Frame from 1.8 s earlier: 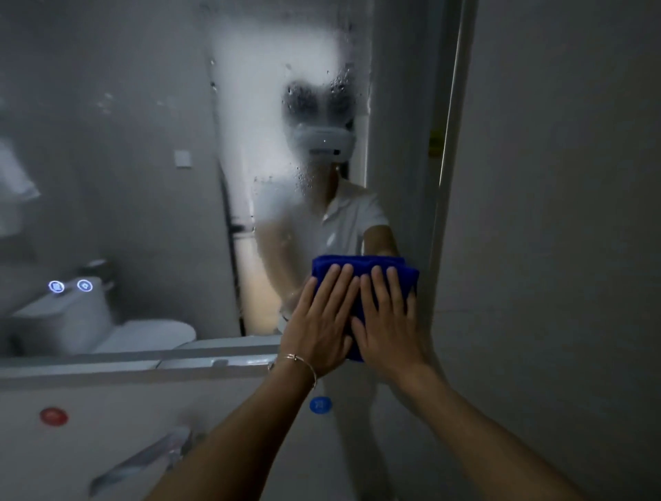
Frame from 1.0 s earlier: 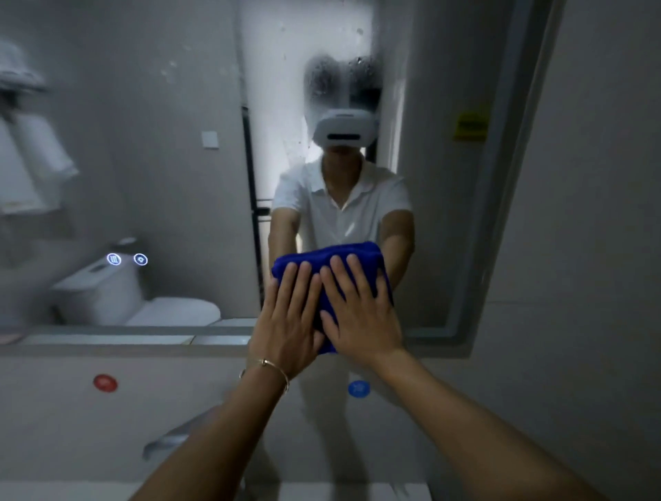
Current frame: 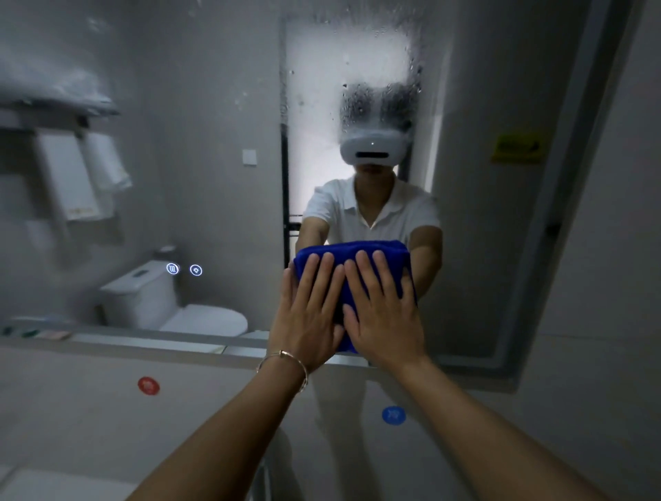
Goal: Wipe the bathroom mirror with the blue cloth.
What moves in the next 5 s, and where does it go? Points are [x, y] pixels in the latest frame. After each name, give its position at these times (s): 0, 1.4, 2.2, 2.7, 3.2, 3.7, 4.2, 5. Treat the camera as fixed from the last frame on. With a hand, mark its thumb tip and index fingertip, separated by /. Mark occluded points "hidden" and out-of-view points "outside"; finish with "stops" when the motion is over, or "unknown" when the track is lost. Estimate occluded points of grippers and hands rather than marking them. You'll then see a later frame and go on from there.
folded blue cloth: [351, 294] [378, 348] [536, 92] [497, 96] [284, 102] [169, 104] [132, 111] [144, 111]
left hand: [341, 312]/[337, 261] [369, 374]/[368, 320] [538, 80]/[539, 13] [479, 92]/[491, 27] [267, 104]/[260, 40] [149, 107]/[138, 41] [118, 107]/[101, 52] [120, 113]/[105, 57]
right hand: [347, 303]/[354, 255] [383, 365]/[381, 318] [543, 66]/[560, 14] [496, 80]/[522, 25] [277, 91]/[288, 38] [157, 92]/[169, 43] [126, 101]/[128, 53] [125, 101]/[129, 48]

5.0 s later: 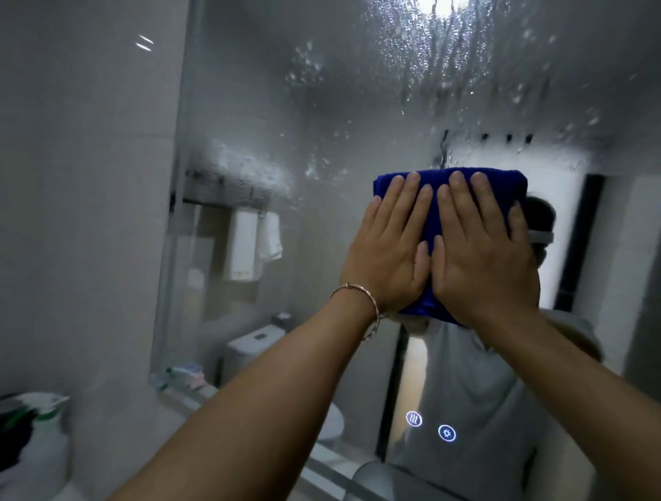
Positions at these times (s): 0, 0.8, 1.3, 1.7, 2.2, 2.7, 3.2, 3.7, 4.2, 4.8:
folded blue cloth: [447, 244] [285, 213] [193, 204] [187, 205] [201, 138] [195, 205] [230, 116] [241, 222] [284, 123] [327, 145]
left hand: [423, 242]/[420, 189] [268, 210]/[275, 167] [183, 202]/[187, 165] [181, 203]/[181, 167] [192, 130]/[189, 96] [192, 205]/[191, 168] [221, 108]/[220, 70] [242, 221]/[246, 182] [274, 117]/[275, 72] [312, 141]/[325, 91]
right hand: [439, 234]/[453, 185] [275, 203]/[292, 167] [185, 197]/[201, 168] [181, 197]/[193, 169] [194, 128]/[203, 100] [193, 199]/[204, 169] [221, 104]/[235, 70] [241, 215]/[251, 181] [278, 112]/[293, 71] [326, 137]/[344, 94]

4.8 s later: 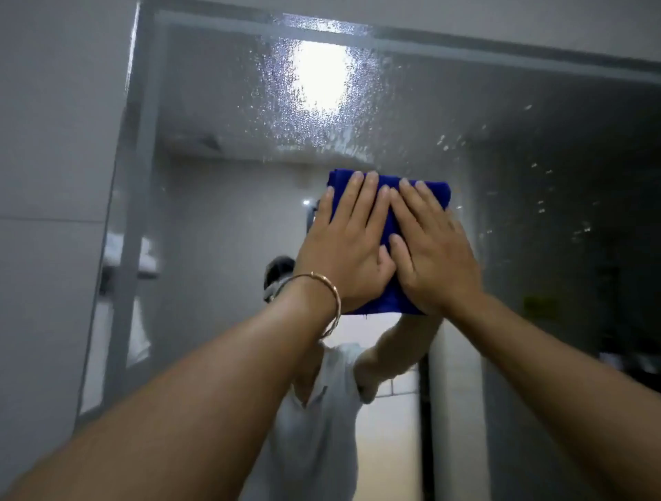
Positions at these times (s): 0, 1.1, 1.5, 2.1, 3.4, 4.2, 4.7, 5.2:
folded blue cloth: [387, 242] [488, 214] [592, 229] [414, 238] [612, 244] [570, 232] [593, 227] outside
left hand: [385, 240]/[379, 185] [498, 211]/[485, 156] [604, 227]/[594, 177] [417, 239]/[393, 186] [631, 241]/[596, 194] [573, 231]/[544, 186] [617, 223]/[580, 176] outside
right hand: [392, 234]/[395, 189] [503, 203]/[495, 164] [611, 221]/[603, 182] [420, 227]/[418, 178] [634, 233]/[607, 194] [585, 218]/[573, 175] [611, 216]/[597, 174] outside

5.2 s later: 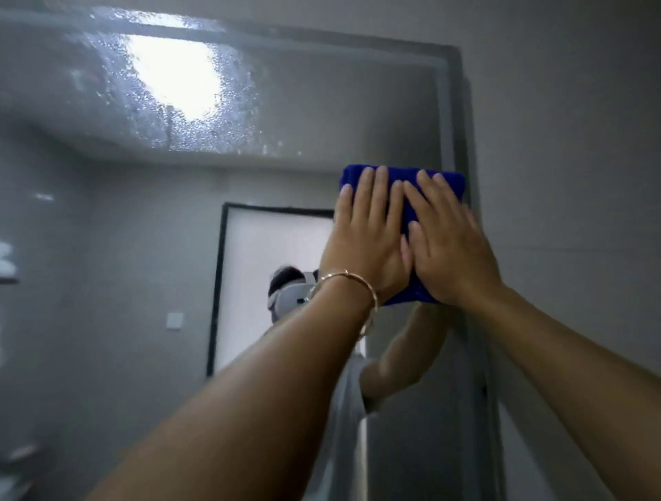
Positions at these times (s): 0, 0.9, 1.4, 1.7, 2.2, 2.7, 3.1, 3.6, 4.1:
folded blue cloth: [402, 233] [315, 262] [316, 208] [431, 227] [444, 288] [173, 216] [27, 210] outside outside
left hand: [409, 229]/[396, 176] [301, 265]/[295, 216] [322, 205]/[306, 148] [438, 224]/[425, 171] [437, 289]/[434, 233] [153, 220]/[154, 160] outside outside outside
right hand: [413, 221]/[411, 180] [316, 247]/[319, 205] [330, 190]/[323, 146] [444, 212]/[439, 171] [448, 276]/[453, 232] [157, 199]/[166, 143] outside/[10, 138] outside outside

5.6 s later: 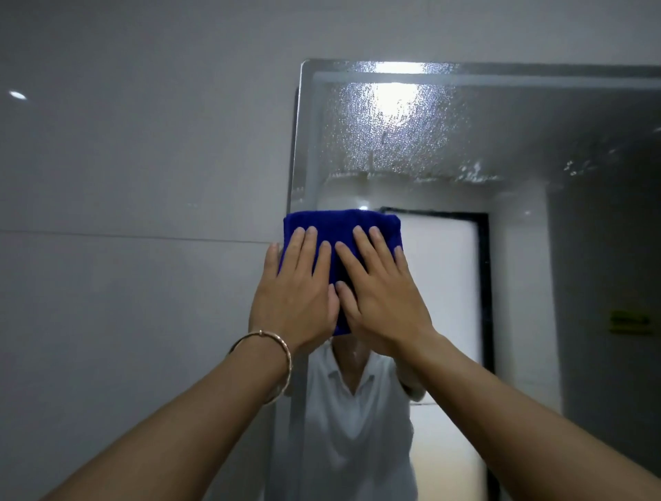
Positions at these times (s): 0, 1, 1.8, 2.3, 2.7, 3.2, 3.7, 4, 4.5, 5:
folded blue cloth: [341, 272] [344, 222] [406, 161] [455, 280] [474, 164] [505, 209] [561, 198] [576, 178] [577, 192] [575, 194]
left hand: [329, 285]/[315, 251] [337, 229]/[325, 183] [401, 163]/[395, 120] [450, 299]/[436, 254] [471, 164]/[468, 121] [504, 211]/[499, 162] [565, 199]/[559, 152] [576, 181]/[569, 138] [568, 205]/[564, 161] [605, 205]/[561, 158]
right hand: [340, 279]/[337, 234] [347, 230]/[348, 194] [411, 161]/[411, 126] [461, 295]/[465, 250] [480, 163]/[482, 126] [511, 216]/[515, 175] [569, 197]/[571, 157] [589, 177]/[587, 136] [576, 180]/[568, 153] [586, 178]/[580, 139]

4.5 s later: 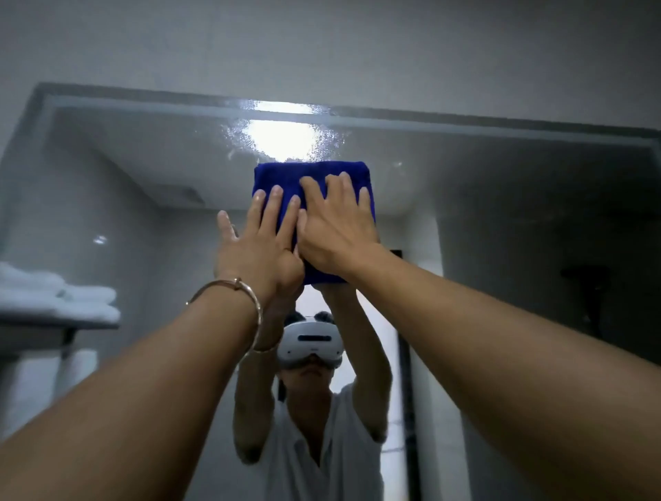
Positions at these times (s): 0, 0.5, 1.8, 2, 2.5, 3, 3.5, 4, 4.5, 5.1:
folded blue cloth: [313, 221] [315, 224] [492, 237] [430, 234] [561, 222] outside [654, 258] [421, 238] [383, 222] [532, 252]
left hand: [299, 234]/[295, 190] [324, 233]/[306, 189] [511, 243]/[473, 197] [442, 241]/[411, 190] [578, 222]/[551, 177] outside [652, 260]/[638, 217] [406, 240]/[395, 195] [381, 217]/[365, 173] [534, 250]/[519, 203]
right hand: [302, 209]/[305, 183] [318, 208]/[315, 170] [492, 220]/[487, 181] [430, 217]/[423, 177] [572, 206]/[564, 173] outside [655, 243]/[650, 207] [414, 222]/[410, 182] [385, 202]/[380, 166] [537, 235]/[530, 198]

